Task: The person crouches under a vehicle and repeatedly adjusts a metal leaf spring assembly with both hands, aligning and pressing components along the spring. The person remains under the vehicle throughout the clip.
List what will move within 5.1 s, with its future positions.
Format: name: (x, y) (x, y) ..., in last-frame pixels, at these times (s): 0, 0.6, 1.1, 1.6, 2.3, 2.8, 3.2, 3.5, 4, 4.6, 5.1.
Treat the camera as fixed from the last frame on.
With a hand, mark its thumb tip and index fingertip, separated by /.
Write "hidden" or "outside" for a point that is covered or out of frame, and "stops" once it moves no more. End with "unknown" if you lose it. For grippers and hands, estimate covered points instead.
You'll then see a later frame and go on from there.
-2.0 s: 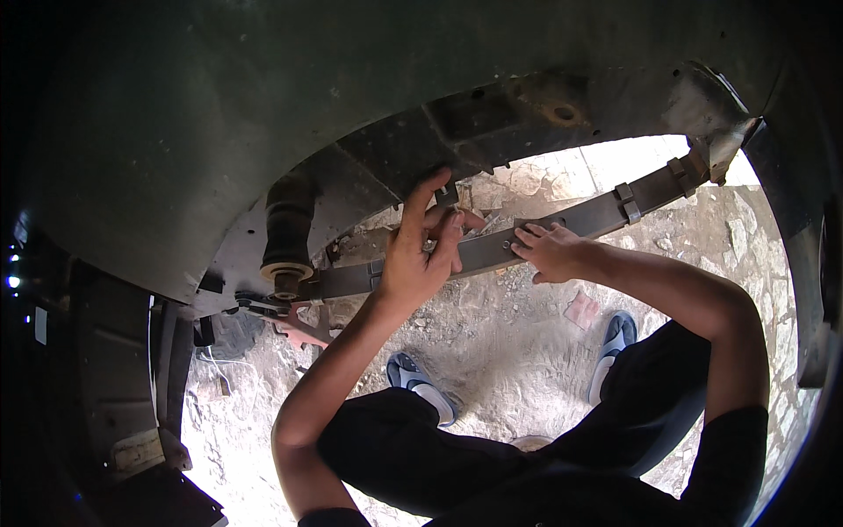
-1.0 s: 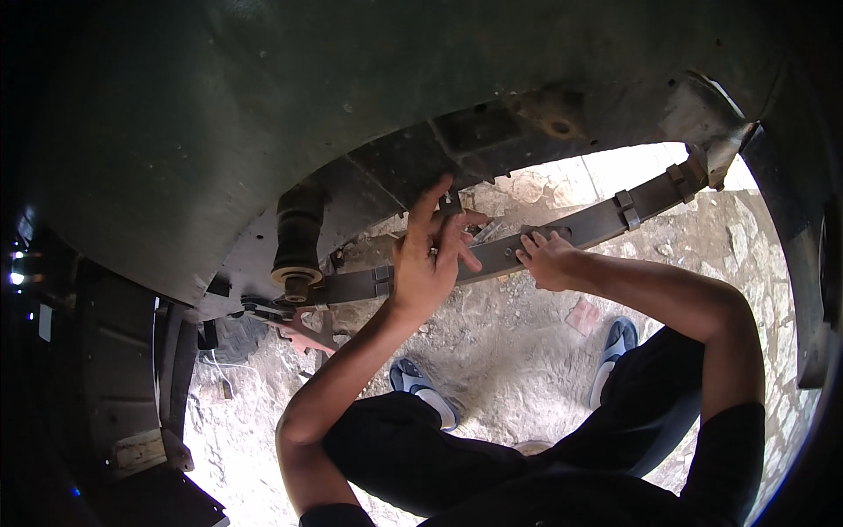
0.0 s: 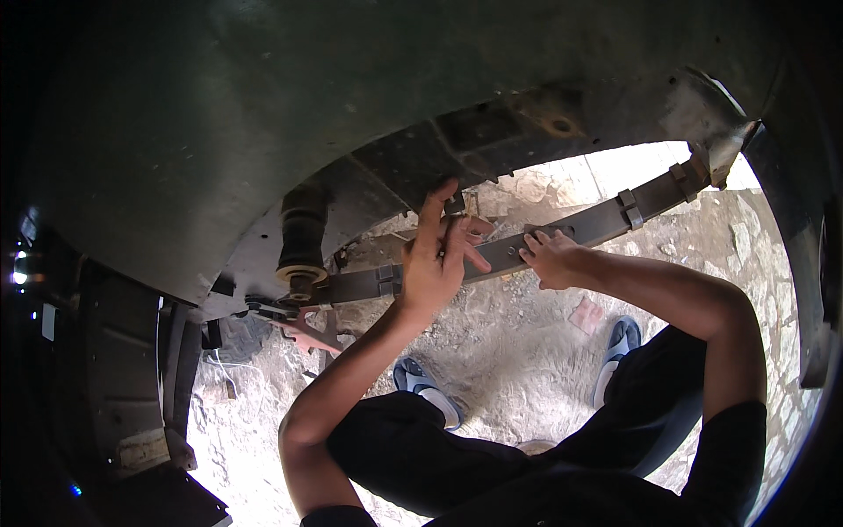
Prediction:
left hand: (458, 220)/(442, 181) (459, 223)/(444, 178) (457, 231)/(437, 183) (448, 231)/(436, 194) (456, 213)/(441, 193) (459, 214)/(443, 193) (447, 214)/(439, 193) (446, 207)/(436, 179) (453, 206)/(412, 160) (428, 200)/(401, 165) (431, 204)/(408, 170)

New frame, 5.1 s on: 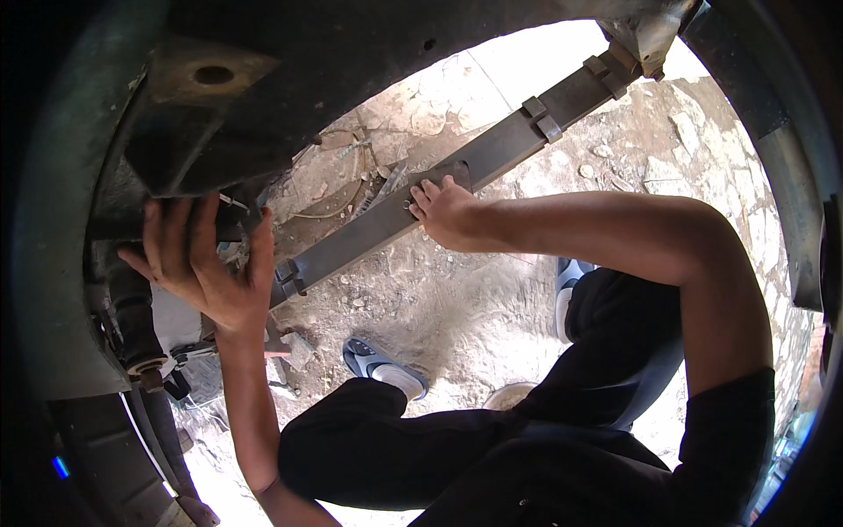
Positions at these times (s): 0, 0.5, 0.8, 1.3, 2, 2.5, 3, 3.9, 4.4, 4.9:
small rectangular metal plate: (440, 182) (440, 179) (438, 175) (439, 175) (441, 172) (440, 173) (447, 172) (449, 182) (443, 165) (449, 175)
left hand: (260, 208)/(206, 190) (276, 217)/(224, 191) (285, 223)/(231, 191) (291, 217)/(241, 186) (299, 204)/(253, 179) (295, 203)/(256, 189) (287, 202)/(241, 186) (295, 198)/(266, 177) (298, 203)/(266, 188) (280, 240)/(253, 223)
right hand: (446, 231)/(413, 202) (448, 237)/(416, 203) (446, 236)/(414, 202) (448, 234)/(418, 198) (454, 233)/(420, 196) (452, 232)/(420, 197) (455, 237)/(424, 197) (455, 237)/(427, 197) (453, 211)/(421, 180) (458, 240)/(428, 194)

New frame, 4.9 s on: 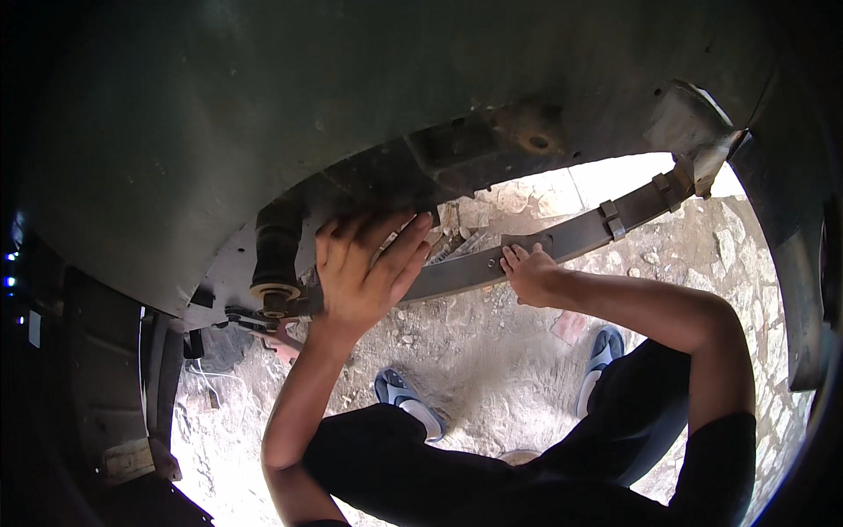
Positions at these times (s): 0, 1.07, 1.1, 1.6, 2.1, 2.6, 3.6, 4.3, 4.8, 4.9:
left hand: (421, 244)/(422, 221) (433, 232)/(444, 217) (431, 232)/(443, 218) (444, 254)/(444, 220) (449, 252)/(442, 207) (423, 238)/(441, 203) (428, 232)/(435, 214) (407, 241)/(418, 219) (439, 253)/(432, 225) (455, 257)/(444, 228)

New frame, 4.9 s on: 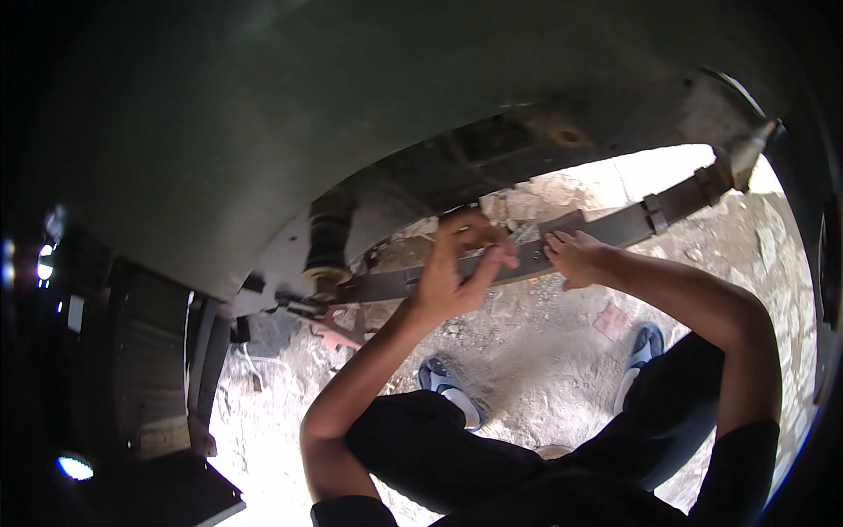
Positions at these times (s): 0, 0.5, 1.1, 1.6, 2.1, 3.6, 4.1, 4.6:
left hand: (501, 250)/(490, 222) (489, 233)/(499, 219) (488, 255)/(506, 236) (481, 244)/(499, 229) (470, 233)/(492, 221) (491, 241)/(493, 208) (478, 227)/(488, 200) (472, 228)/(471, 196)

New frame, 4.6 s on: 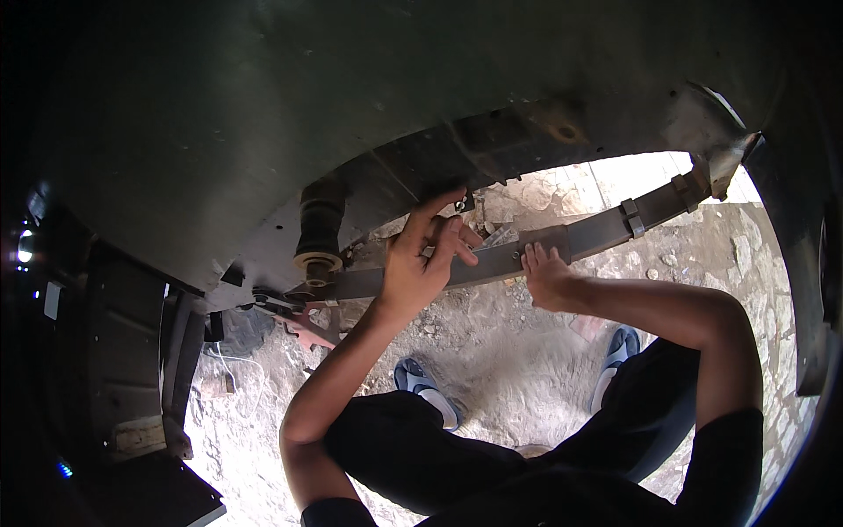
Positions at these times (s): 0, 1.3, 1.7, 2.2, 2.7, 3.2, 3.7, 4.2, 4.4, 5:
left hand: (456, 223)/(457, 192) (449, 226)/(448, 198) (443, 222)/(447, 193) (444, 222)/(447, 200) (448, 228)/(451, 192) (446, 224)/(459, 193) (452, 236)/(460, 195) (457, 247)/(451, 195) (471, 238)/(465, 186) (475, 236)/(470, 185)
right hand: (539, 292)/(526, 255) (535, 297)/(525, 251) (532, 303)/(524, 257) (533, 300)/(522, 261) (544, 282)/(530, 250) (536, 309)/(526, 261) (539, 299)/(530, 252) stops

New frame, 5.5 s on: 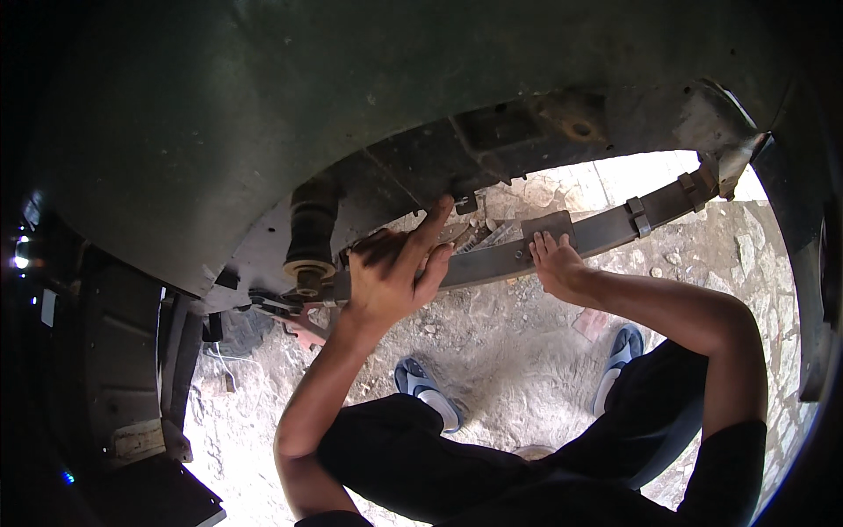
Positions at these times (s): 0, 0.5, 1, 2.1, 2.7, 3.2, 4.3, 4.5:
left hand: (444, 240)/(442, 199) (456, 238)/(462, 197) (450, 231)/(455, 189) (454, 228)/(451, 181) (467, 228)/(464, 178) (436, 229)/(438, 191) (453, 235)/(454, 188) (450, 228)/(450, 187)
right hand: (544, 282)/(535, 243) (544, 282)/(534, 243) (543, 276)/(533, 243) (542, 293)/(533, 248) (537, 292)/(529, 250) (540, 298)/(526, 258) (542, 289)/(533, 248) (542, 288)/(531, 245)

